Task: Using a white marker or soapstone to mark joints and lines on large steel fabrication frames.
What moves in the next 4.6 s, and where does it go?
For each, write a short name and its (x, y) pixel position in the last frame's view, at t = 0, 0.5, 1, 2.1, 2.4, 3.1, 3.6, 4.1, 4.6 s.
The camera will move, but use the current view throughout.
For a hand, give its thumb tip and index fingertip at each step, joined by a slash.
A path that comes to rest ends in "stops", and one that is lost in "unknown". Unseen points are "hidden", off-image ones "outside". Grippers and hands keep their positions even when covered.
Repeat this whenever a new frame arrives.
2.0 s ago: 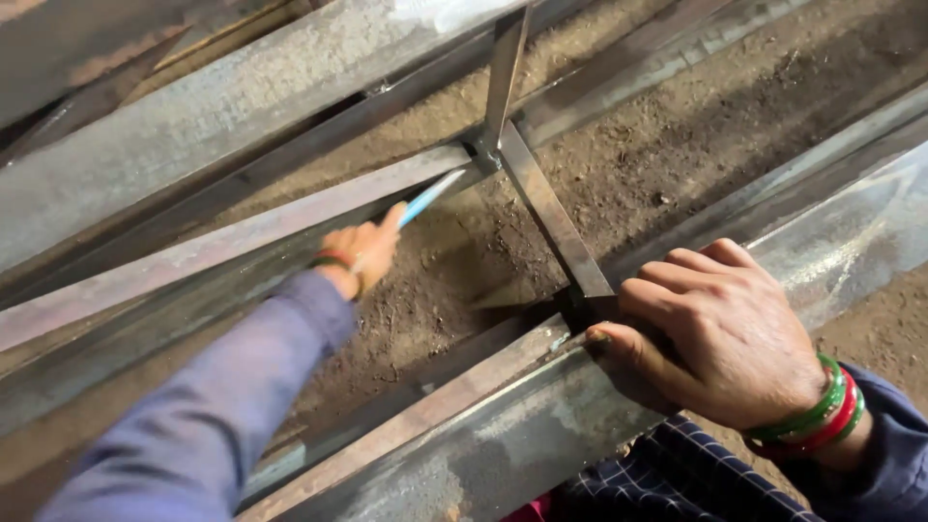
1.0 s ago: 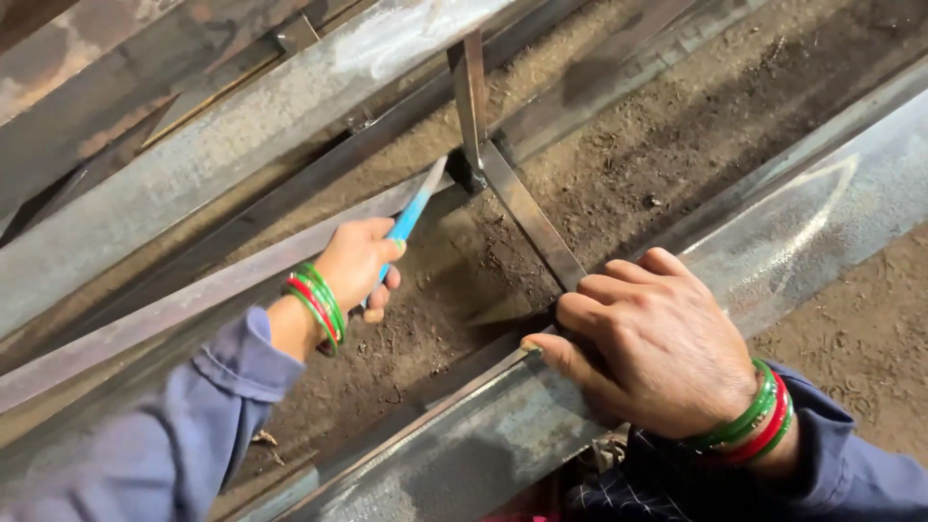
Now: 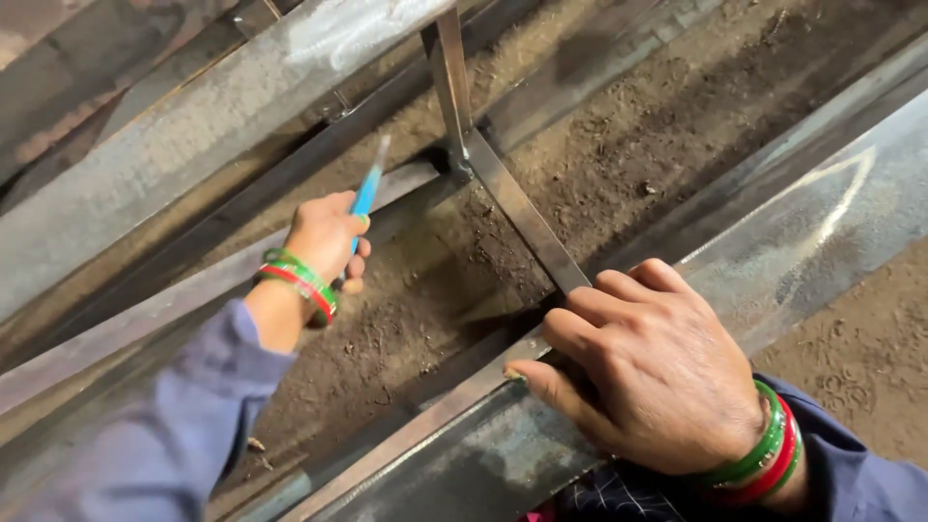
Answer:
blue steel chisel: (360, 210) (429, 201) (440, 197) (446, 219) (462, 240) (491, 245) (480, 210) (494, 199) (495, 234)
left hand: (363, 222)/(368, 196) (435, 220)/(427, 199) (444, 216)/(443, 201) (455, 223)/(437, 200) (465, 260)/(452, 239) (501, 256)/(482, 220) (498, 232)/(482, 205) (504, 217)/(490, 194) (502, 243)/(486, 224)
right hand: (517, 371)/(570, 354) (516, 377)/(572, 358) (520, 370)/(579, 358) (523, 375)/(582, 365) (514, 372)/(571, 356) (510, 377)/(565, 355) (518, 382)/(576, 360) (521, 385)/(576, 367) (535, 396)/(588, 375)

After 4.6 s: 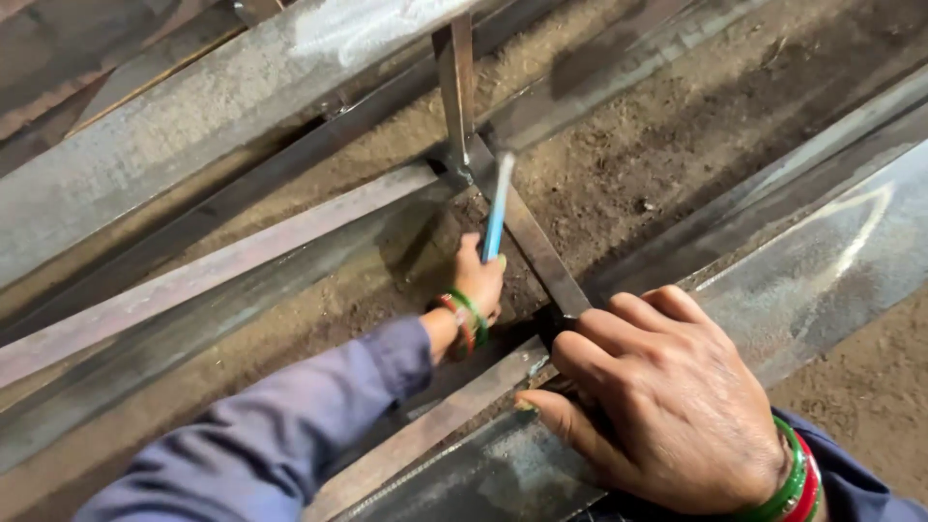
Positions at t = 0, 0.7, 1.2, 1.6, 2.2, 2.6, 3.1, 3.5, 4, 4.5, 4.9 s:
blue steel chisel: (493, 235) (379, 173) (369, 154) (435, 173) (344, 279) (275, 289) (220, 330) (397, 233) (343, 255) (294, 294) (378, 254)
left hand: (500, 244)/(484, 224) (355, 202)/(357, 180) (343, 183)/(339, 174) (439, 212)/(437, 209) (308, 325)/(322, 283) (253, 324)/(261, 289) (184, 376)/(193, 340) (376, 256)/(372, 243) (326, 286)/(330, 260) (271, 329)/(275, 304) (358, 285)/(359, 266)
right hand: (534, 401)/(587, 382) (539, 393)/(594, 376) (539, 392)/(606, 375) (540, 399)/(596, 373) (537, 402)/(593, 383) (540, 394)/(603, 387) (549, 386)/(609, 380) (542, 392)/(596, 381) (551, 383)/(603, 371) (554, 385)/(613, 375) (549, 395)/(608, 381)

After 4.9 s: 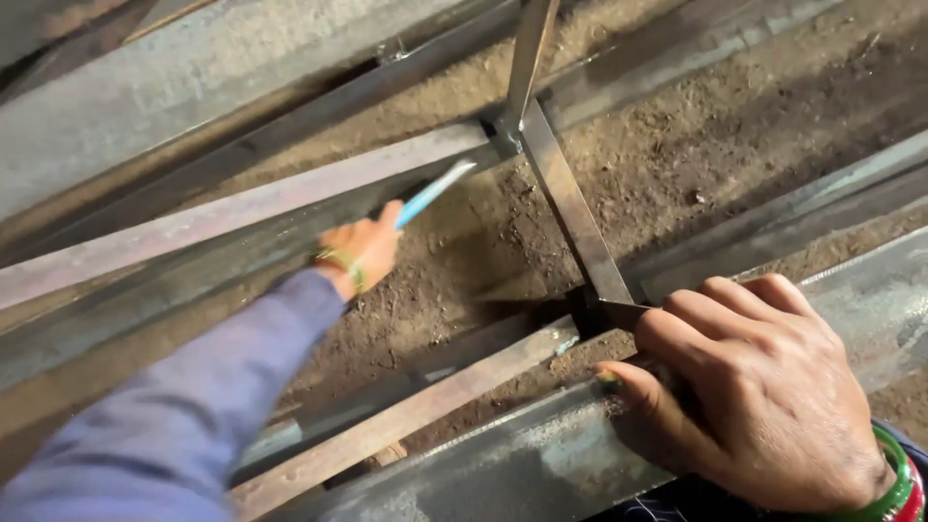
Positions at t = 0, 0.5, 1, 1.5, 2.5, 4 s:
blue steel chisel: (415, 206) (451, 191) (386, 200) (247, 291) (322, 263) (328, 226)
left hand: (392, 235)/(393, 216) (430, 217)/(429, 192) (380, 221)/(376, 208) (233, 322)/(227, 291) (326, 282)/(335, 269) (299, 251)/(322, 216)
right hand: (617, 366)/(678, 360) (616, 363)/(680, 362) (617, 363)/(682, 367) (620, 370)/(669, 346) (625, 374)/(669, 351) (647, 363)/(669, 356)

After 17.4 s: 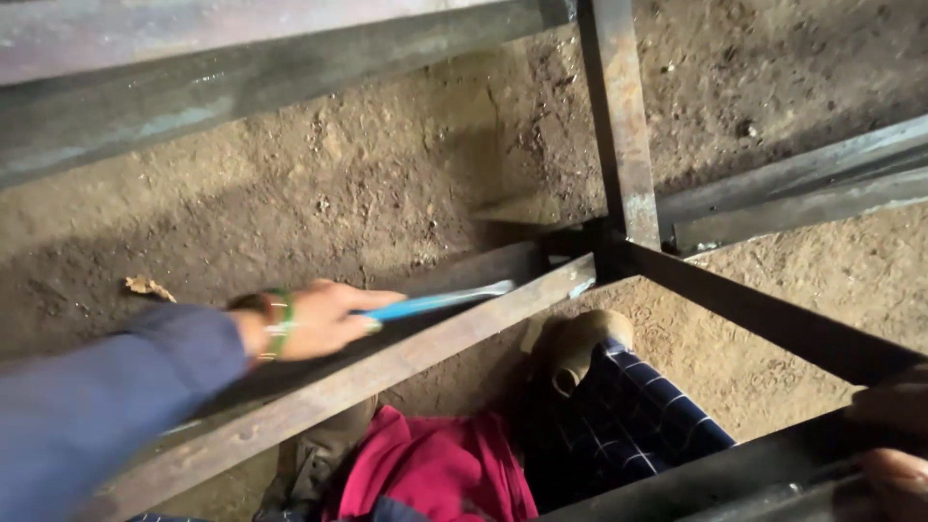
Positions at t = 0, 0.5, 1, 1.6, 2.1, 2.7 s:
blue steel chisel: (413, 306) (490, 260) (588, 202) (645, 247) (647, 236) (654, 253)
left hand: (377, 327)/(410, 299) (465, 283)/(491, 254) (645, 235)/(609, 233) (699, 260)/(671, 269) (696, 274)/(687, 279) (679, 269)/(668, 288)

